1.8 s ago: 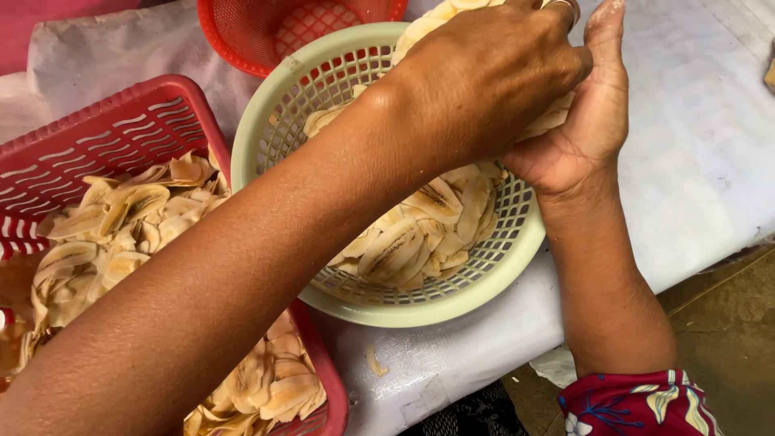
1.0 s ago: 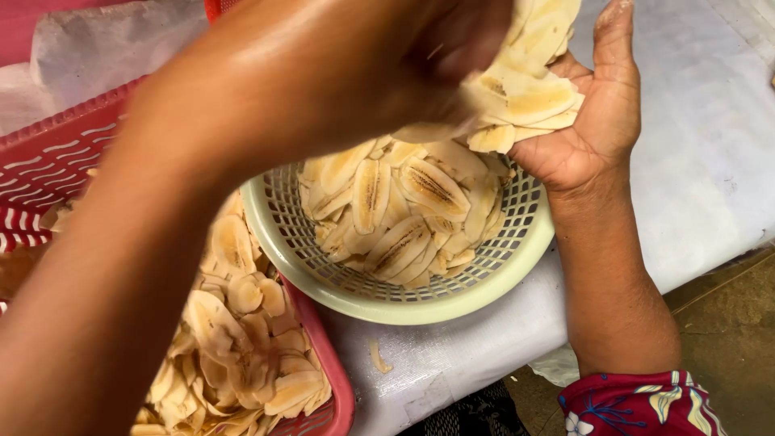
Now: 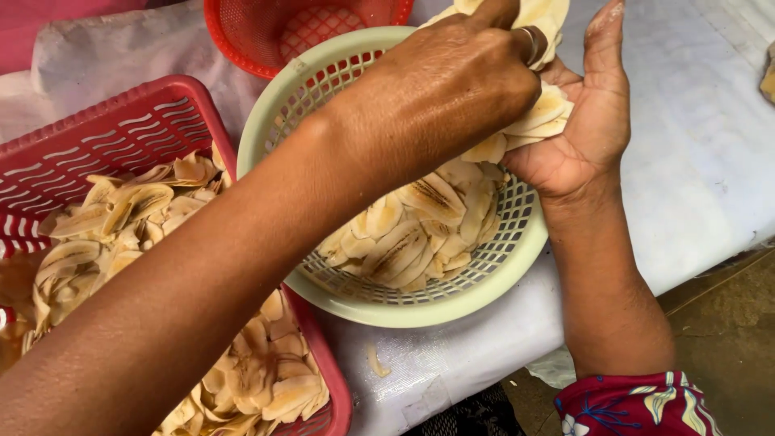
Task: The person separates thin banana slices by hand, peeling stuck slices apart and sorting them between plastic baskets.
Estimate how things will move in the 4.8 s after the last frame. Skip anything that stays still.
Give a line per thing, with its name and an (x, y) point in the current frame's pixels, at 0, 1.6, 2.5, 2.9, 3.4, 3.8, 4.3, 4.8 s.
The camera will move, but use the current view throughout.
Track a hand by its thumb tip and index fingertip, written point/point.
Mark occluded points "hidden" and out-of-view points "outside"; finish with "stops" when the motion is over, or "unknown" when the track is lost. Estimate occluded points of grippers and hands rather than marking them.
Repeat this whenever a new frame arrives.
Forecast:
bunch of banana slices: (533, 85) (515, 72) (498, 32) (494, 43) (547, 83) (530, 77) (524, 70) (503, 67)
thin banana slice: hidden hidden hidden hidden (552, 61) (537, 50) (517, 38) (362, 201)
left hand: (488, 99)/(505, 81) (429, 35)/(431, 37) (521, 109)/(536, 94) (568, 101)/(567, 96) (544, 23)/(540, 33) unknown
right hand: (626, 10)/(493, 13) (649, 14)/outside (649, 19)/(532, 7) (658, 30)/(554, 26) (669, 20)/(532, 2) (549, 68)/(522, 7) (527, 95)/(526, 9) (540, 96)/outside

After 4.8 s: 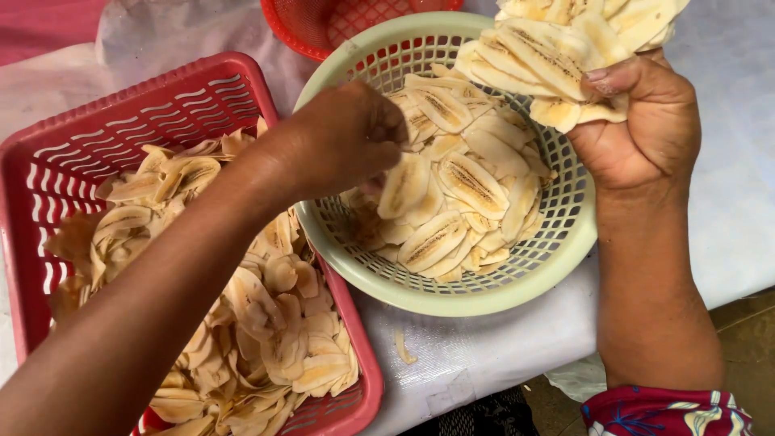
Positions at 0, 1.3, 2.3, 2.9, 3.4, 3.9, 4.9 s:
bunch of banana slices: (563, 55) (569, 59) (596, 60) (593, 67) (580, 62) (561, 57) (603, 47)
left hand: (382, 151)/(393, 155) outside (515, 69)/(542, 64) (537, 90)/(563, 48) (541, 67)/(555, 38) unknown
right hand: (602, 86)/outside (675, 18)/outside (679, 5)/outside (672, 2)/outside outside outside outside

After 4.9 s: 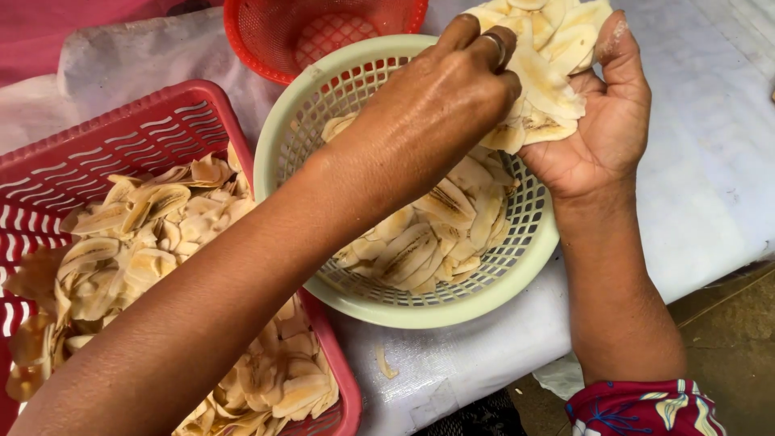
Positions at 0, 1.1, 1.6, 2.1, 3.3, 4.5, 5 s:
bunch of banana slices: (541, 70) (511, 81) (512, 77) (505, 75) (557, 57) (555, 85) (547, 97)
right hand: (622, 19)/(544, 5) (541, 81)/(521, 16) (539, 83)/(517, 27) (538, 85)/(514, 24) (640, 26)/(543, 9) (637, 24)/(539, 21) (595, 47)/(547, 34)

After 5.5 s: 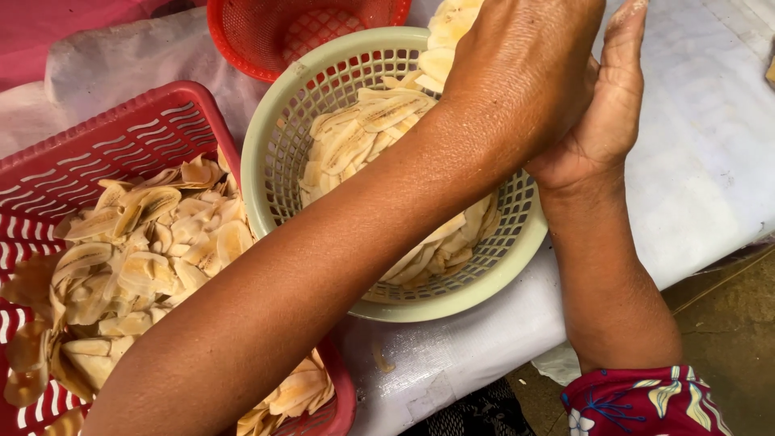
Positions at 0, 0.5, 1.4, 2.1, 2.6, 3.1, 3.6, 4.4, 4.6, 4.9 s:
bunch of banana slices: (451, 42) (542, 66) (512, 56) (512, 63) (528, 68) (516, 77) (523, 74) (517, 66) (514, 56) (517, 54)
thin banana slice: hidden hidden hidden (517, 82) (529, 85) (491, 32) hidden hidden hidden hidden
thin banana slice: hidden hidden hidden hidden hidden hidden hidden (470, 30) (392, 50) (370, 152)
left hand: (590, 48)/(586, 33) (527, 58)/(525, 41) (348, 59)/(351, 77) (435, 102)/(441, 89) (449, 109)/(469, 105) (437, 2)/(442, 9) (469, 44)/outside (437, 5)/(434, 10) (372, 18)/(373, 13) (360, 118)/(375, 116)
right hand: (642, 8)/(541, 7) (559, 64)/(532, 4) (541, 67)/outside (583, 27)/outside (600, 15)/(545, 1) (576, 29)/(525, 5) (539, 53)/(512, 13) (513, 83)/(516, 6) (523, 74)/outside (534, 70)/outside

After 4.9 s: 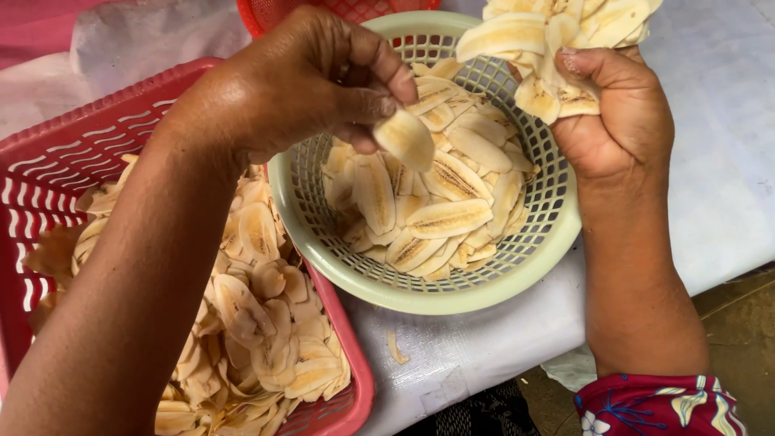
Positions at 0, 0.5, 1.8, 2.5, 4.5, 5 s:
bunch of banana slices: (555, 46) (560, 46) (581, 34) (569, 46) (596, 65) (581, 43)
thin banana slice: (404, 138) (419, 160) (419, 160) (419, 160) hidden hidden
left hand: (395, 104)/(409, 101) (401, 91)/(416, 85) (515, 62)/(522, 60) (453, 110)/(456, 97) (576, 53)/(587, 30) unknown
right hand: (572, 64)/outside (580, 58)/outside (560, 69)/outside (578, 60)/outside outside (549, 63)/(546, 11)

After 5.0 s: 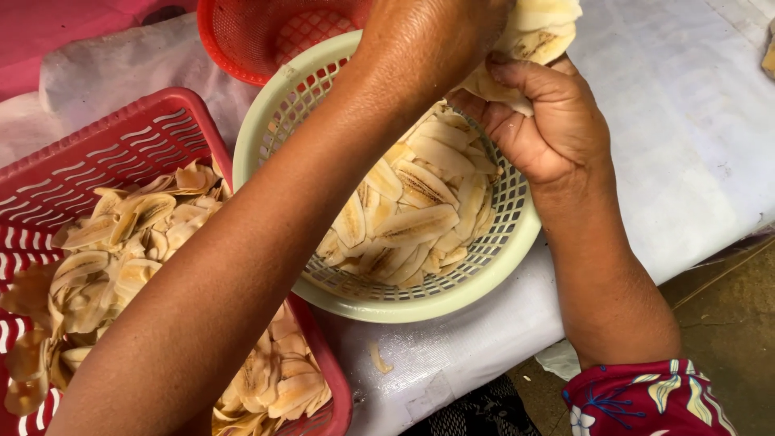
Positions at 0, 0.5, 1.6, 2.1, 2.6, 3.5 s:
bunch of banana slices: (530, 42) (517, 40) (536, 30) (534, 36) (506, 44) (498, 44)
right hand: (501, 64)/(495, 14) (513, 56)/(515, 6) (528, 34)/outside (549, 13)/outside (542, 22)/outside (552, 9)/outside

